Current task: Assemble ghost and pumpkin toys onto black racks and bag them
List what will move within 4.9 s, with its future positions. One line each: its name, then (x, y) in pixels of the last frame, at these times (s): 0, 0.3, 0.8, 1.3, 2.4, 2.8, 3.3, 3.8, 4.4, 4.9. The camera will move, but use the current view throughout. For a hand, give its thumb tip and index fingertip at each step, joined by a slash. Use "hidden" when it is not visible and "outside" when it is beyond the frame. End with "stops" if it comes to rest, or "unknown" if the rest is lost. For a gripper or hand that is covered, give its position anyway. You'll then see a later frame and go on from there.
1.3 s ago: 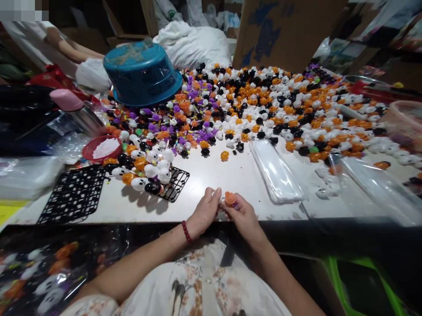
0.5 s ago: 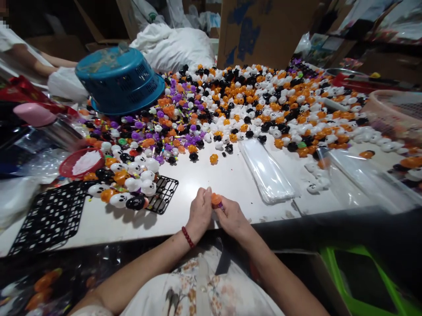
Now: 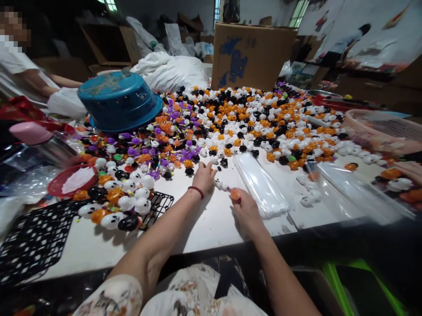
orange toy stick: (235, 195) (223, 197) (213, 205) (212, 211) (211, 210) (220, 196) (217, 203) (213, 210) stops
orange pumpkin head: (208, 182) (208, 187) (203, 200) (205, 206) (209, 209) (212, 195) (202, 213) stops
black pumpkin head: (189, 171) (189, 171) (189, 171) (189, 171) (189, 171) (186, 169) (192, 191) (179, 203) (186, 197) (193, 202)
purple toy stick: hidden hidden hidden hidden hidden hidden hidden (174, 170) (198, 201) (200, 206)
left hand: (215, 171)/(213, 171) (209, 179)/(207, 180) (202, 192)/(200, 197) (205, 196)/(204, 207) (205, 198)/(205, 208) (194, 176)/(196, 170) (194, 200)/(198, 191) (180, 206)/(180, 200) (177, 185)/(186, 195) (187, 189)/(189, 201)
right hand: (233, 198)/(230, 193) (225, 204)/(220, 198) (216, 211)/(210, 206) (214, 214)/(211, 212) (210, 211)/(209, 214) (226, 192)/(222, 190) (183, 173)/(183, 173) (175, 171)/(173, 165) (199, 205)/(195, 198) (200, 208)/(197, 205)

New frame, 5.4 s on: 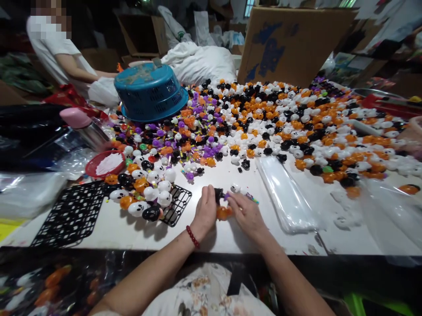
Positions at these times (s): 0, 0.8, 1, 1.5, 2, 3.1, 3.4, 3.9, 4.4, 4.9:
black pumpkin head: (218, 195) (251, 166) stops
purple toy stick: (228, 197) (256, 173) stops
purple toy stick: hidden (222, 188) (232, 191) (255, 197) (246, 195) (241, 204) (246, 192) (262, 181) stops
orange pumpkin head: hidden hidden hidden (212, 162) (216, 157) (237, 200) (239, 188) (255, 179) stops
black toy stick: hidden (224, 177) (221, 190) (218, 184) (227, 174) (227, 174) (227, 174) (222, 172) (236, 176) (246, 185)
left hand: (211, 187)/(214, 195) (217, 179)/(219, 184) (227, 177)/(227, 182) (218, 168)/(219, 174) (220, 158)/(220, 160) (234, 189)/(232, 199) (233, 182)/(237, 184) (201, 169)/(197, 165) (223, 157)/(223, 151) (230, 169)/(228, 171)
right hand: (231, 199)/(224, 196) (228, 191)/(222, 180) (226, 193)/(227, 192) (248, 200)/(243, 189) (250, 200)/(246, 189) (241, 205)/(235, 202) (251, 192)/(243, 187) (223, 178)/(222, 175) (235, 181)/(235, 169) (246, 190)/(243, 180)

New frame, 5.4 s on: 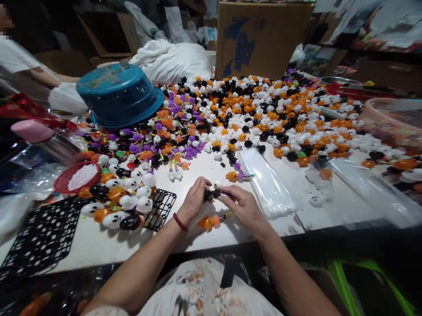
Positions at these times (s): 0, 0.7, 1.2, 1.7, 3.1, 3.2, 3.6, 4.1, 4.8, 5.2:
black toy stick: (216, 193) (218, 207) (226, 197) (229, 186) hidden hidden hidden hidden hidden hidden
black pumpkin head: (208, 195) (213, 210) (219, 195) (221, 183) hidden hidden (231, 176) stops
white ghost head: hidden hidden hidden hidden (215, 171) (214, 174) (219, 183) (225, 187) hidden hidden
white toy stick: (179, 174) (179, 174) (179, 174) (179, 174) (179, 174) (179, 174) (179, 174) (179, 174) (219, 172) (233, 176)
left hand: (205, 179)/(211, 186) (221, 188)/(224, 202) (220, 174)/(219, 189) (212, 171)/(214, 179) (211, 161)/(217, 174) (211, 165)/(216, 177) (217, 172)/(217, 182) (205, 172)/(203, 171) (222, 176)/(220, 170) (215, 151)/(215, 146)
right hand: (220, 197)/(216, 189) (218, 209)/(218, 211) (225, 198)/(225, 197) (233, 187)/(230, 190) (233, 182)/(228, 175) (231, 183)/(226, 175) (230, 189)/(224, 184) (238, 178)/(236, 170) (224, 180)/(220, 162) (229, 184)/(229, 174)

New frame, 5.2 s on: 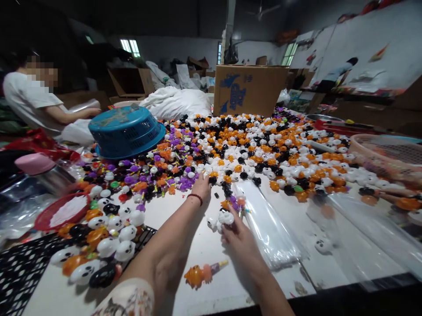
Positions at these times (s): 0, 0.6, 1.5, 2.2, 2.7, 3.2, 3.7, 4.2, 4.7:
white toy stick: (226, 218) (233, 223) (227, 235) (243, 214) (226, 216) (220, 228) (226, 221) hidden hidden
white ghost head: hidden (204, 208) (218, 228) (210, 212) hidden hidden hidden hidden hidden
black pumpkin head: hidden hidden hidden (212, 184) (207, 213) (213, 225) (219, 220) (221, 237) (221, 237)
purple toy stick: hidden hidden hidden hidden hidden hidden hidden (197, 191) (227, 200)
left hand: (211, 184)/(212, 178) (204, 200)/(207, 209) (218, 219)/(216, 233) (218, 186)/(216, 181) (211, 206)/(210, 209) (215, 211)/(215, 224) (196, 187)/(197, 189) (197, 189)/(196, 189) (219, 179)/(221, 185)
right hand: (223, 225)/(224, 211) (223, 226)/(226, 233) (219, 237)/(217, 240) (237, 223)/(236, 209) (230, 220)/(223, 210) (224, 231)/(216, 227) (232, 220)/(227, 214) (221, 219)/(216, 209) (229, 212)/(229, 194)

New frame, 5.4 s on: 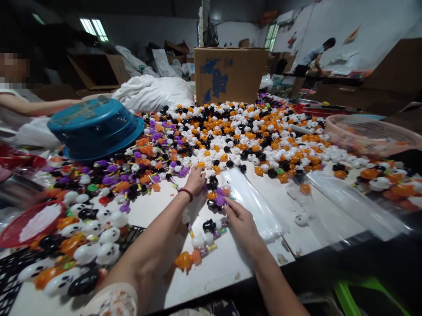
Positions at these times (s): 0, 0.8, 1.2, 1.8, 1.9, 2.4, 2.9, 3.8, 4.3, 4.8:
purple toy stick: (220, 201) (221, 208) (223, 213) (214, 211) (213, 213) (213, 220) (211, 226) (207, 214) stops
white ghost head: hidden hidden hidden (202, 202) (201, 206) (203, 214) (206, 222) (200, 211) stops
purple toy stick: hidden hidden hidden (188, 186) (188, 186) (188, 186) (188, 186) (184, 186) (179, 198) (208, 169)
left hand: (204, 173)/(205, 170) (212, 171)/(210, 167) (221, 173)/(217, 168) (200, 197)/(203, 198) (198, 201)/(202, 201) (202, 210)/(202, 212) (202, 215)/(201, 227) (176, 203)/(178, 190) (172, 201)/(166, 192) (171, 198)/(170, 193)
right hand: (225, 208)/(221, 198) (226, 214)/(223, 204) (229, 218)/(225, 204) (219, 220)/(216, 206) (217, 222)/(213, 208) (212, 227)/(210, 220) (207, 230)/(205, 229) (190, 186)/(186, 182) (180, 197)/(179, 196) (212, 172)/(212, 169)

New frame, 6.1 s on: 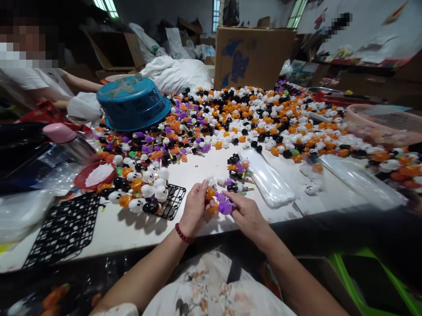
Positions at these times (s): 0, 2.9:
purple toy stick: (225, 206) (252, 163)
orange pumpkin head: (210, 194) (217, 188)
left hand: (209, 181)/(210, 191) (212, 139)/(210, 141)
right hand: (230, 206)/(218, 192) (240, 167)/(236, 172)

